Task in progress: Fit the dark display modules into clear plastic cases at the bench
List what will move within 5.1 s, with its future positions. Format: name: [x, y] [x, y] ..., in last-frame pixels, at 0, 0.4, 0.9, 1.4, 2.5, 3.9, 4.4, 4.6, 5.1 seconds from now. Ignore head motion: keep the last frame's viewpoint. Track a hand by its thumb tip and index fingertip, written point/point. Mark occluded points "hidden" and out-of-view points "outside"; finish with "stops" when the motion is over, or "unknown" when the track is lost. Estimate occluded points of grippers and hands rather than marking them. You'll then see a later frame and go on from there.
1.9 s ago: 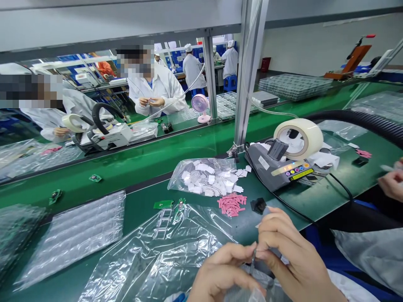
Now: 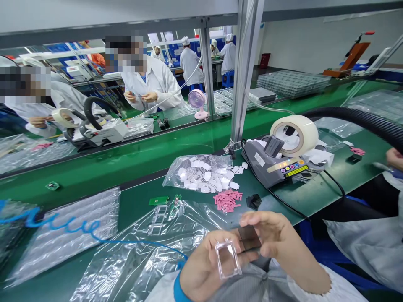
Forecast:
dark display module: [249, 237] [246, 252] [247, 251] [248, 250] [254, 240] [240, 236] [232, 231] [236, 235] [227, 240]
clear plastic case: [227, 258] [232, 286] [250, 296] [248, 290] [240, 258] [231, 247] [232, 233] [236, 238] [228, 243]
left hand: [219, 253]/[245, 255] [223, 294]/[247, 279] outside/[264, 285] outside/[258, 276] [227, 245]/[250, 251] [246, 245]/[234, 236] [225, 225]/[236, 223] [227, 223]/[242, 228] [221, 230]/[233, 231]
right hand: [263, 256]/[250, 225] [263, 261]/[256, 241] [256, 237]/[258, 248] [254, 242]/[253, 247] [262, 264]/[254, 228] [243, 242]/[253, 240] [295, 199]/[293, 204] [273, 198]/[272, 201] [231, 181]/[232, 178]

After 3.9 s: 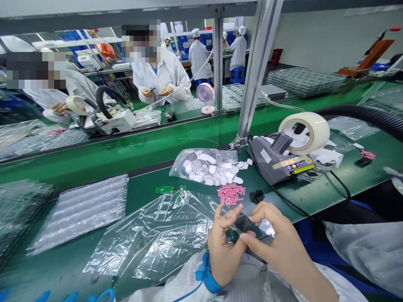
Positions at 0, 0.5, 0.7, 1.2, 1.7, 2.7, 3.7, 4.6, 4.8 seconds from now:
dark display module: [244, 225] [237, 219] [240, 224] [231, 228] [228, 223] [248, 241] [234, 226] [243, 234] [242, 237]
clear plastic case: [234, 234] [237, 220] [240, 226] [232, 230] [228, 226] [248, 244] [234, 228] [245, 237] [242, 239]
left hand: [249, 233]/[238, 224] [231, 212]/[240, 212] [232, 212]/[246, 218] [225, 218]/[237, 220] [222, 215]/[233, 215] [243, 243]/[254, 232] [225, 219]/[240, 218] [237, 228]/[252, 226] [240, 231]/[255, 229]
right hand: [246, 230]/[257, 229] [300, 195]/[297, 200] [277, 193]/[276, 197] [235, 176]/[237, 173] [244, 182]/[243, 182] [254, 216]/[246, 213] [269, 211]/[267, 211] [247, 218]/[251, 227] [246, 221]/[245, 231]

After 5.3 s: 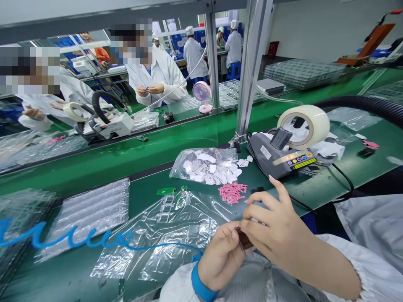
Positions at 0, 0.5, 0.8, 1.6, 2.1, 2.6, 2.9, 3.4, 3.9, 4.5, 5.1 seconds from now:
dark display module: [244, 239] [240, 230] [243, 231] hidden hidden hidden hidden [261, 224] [251, 221] [229, 230] [147, 246]
clear plastic case: [246, 242] [241, 233] [244, 233] hidden hidden hidden hidden [261, 226] [251, 223] [229, 231] [146, 248]
white backing sheet: hidden [256, 223] [273, 200] [244, 247] [247, 246] [275, 259] [270, 232] hidden hidden hidden hidden
small pink connector strip: [238, 222] [238, 219] [243, 221] hidden hidden hidden hidden [261, 213] [249, 211] [228, 225] [147, 236]
left hand: [240, 231]/[255, 231] [230, 223]/[249, 223] [234, 218]/[256, 226] [237, 221]/[254, 239] [245, 230]/[257, 237] unknown
right hand: [250, 220]/[247, 233] [257, 218]/[244, 217] [277, 198]/[264, 194] [257, 252]/[240, 250] [253, 261]/[235, 262] [291, 279]/[266, 251] [267, 245]/[272, 233] [306, 164]/[300, 172] [258, 220]/[265, 235] [218, 228]/[230, 224] [183, 194]/[182, 189]

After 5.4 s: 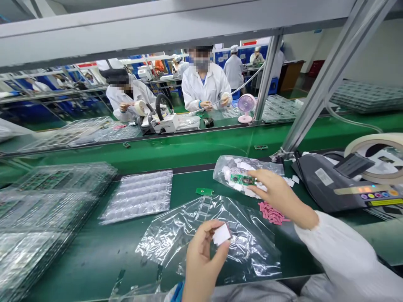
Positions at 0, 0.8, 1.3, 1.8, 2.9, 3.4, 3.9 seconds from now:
green circuit board with coin cell: [243, 180] [323, 251] [325, 250] [316, 238] [215, 147] [209, 148] [201, 149]
left hand: [226, 238]/[222, 226] [299, 273]/[282, 211] [297, 276]/[262, 209] [291, 267]/[262, 198] [209, 146]/[208, 146] unknown
right hand: [246, 190]/[244, 183] [326, 262]/[309, 251] [326, 260]/[308, 259] [304, 254]/[289, 250] [294, 243]/[286, 218] unknown

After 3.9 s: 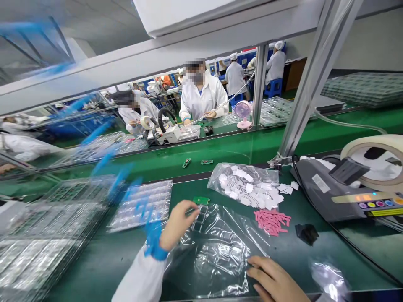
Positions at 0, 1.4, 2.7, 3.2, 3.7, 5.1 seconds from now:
clear plastic case: [197, 226] [263, 256] hidden hidden outside outside
left hand: [198, 210]/[197, 208] [265, 282]/[270, 294] outside unknown
right hand: [259, 285]/[246, 278] [283, 273]/[271, 274] unknown

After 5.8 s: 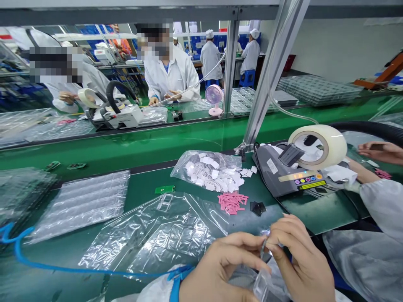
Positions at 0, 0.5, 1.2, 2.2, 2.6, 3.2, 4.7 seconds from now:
clear plastic case: [262, 286] [266, 291] [273, 300] [274, 297] [273, 297] [267, 286] [243, 289]
dark display module: [265, 249] [266, 251] [270, 257] [271, 255] [270, 255] [267, 249] [265, 269]
left hand: outside/[277, 271] outside/[277, 277] outside/[281, 288] outside/[284, 284] outside/[282, 278] outside/[275, 273] [230, 294]/[257, 283]
right hand: [271, 239]/[268, 250] [273, 242]/[272, 254] [279, 245]/[277, 258] [279, 243]/[277, 257] [274, 243]/[274, 256] [277, 248]/[274, 259] outside/[268, 256]

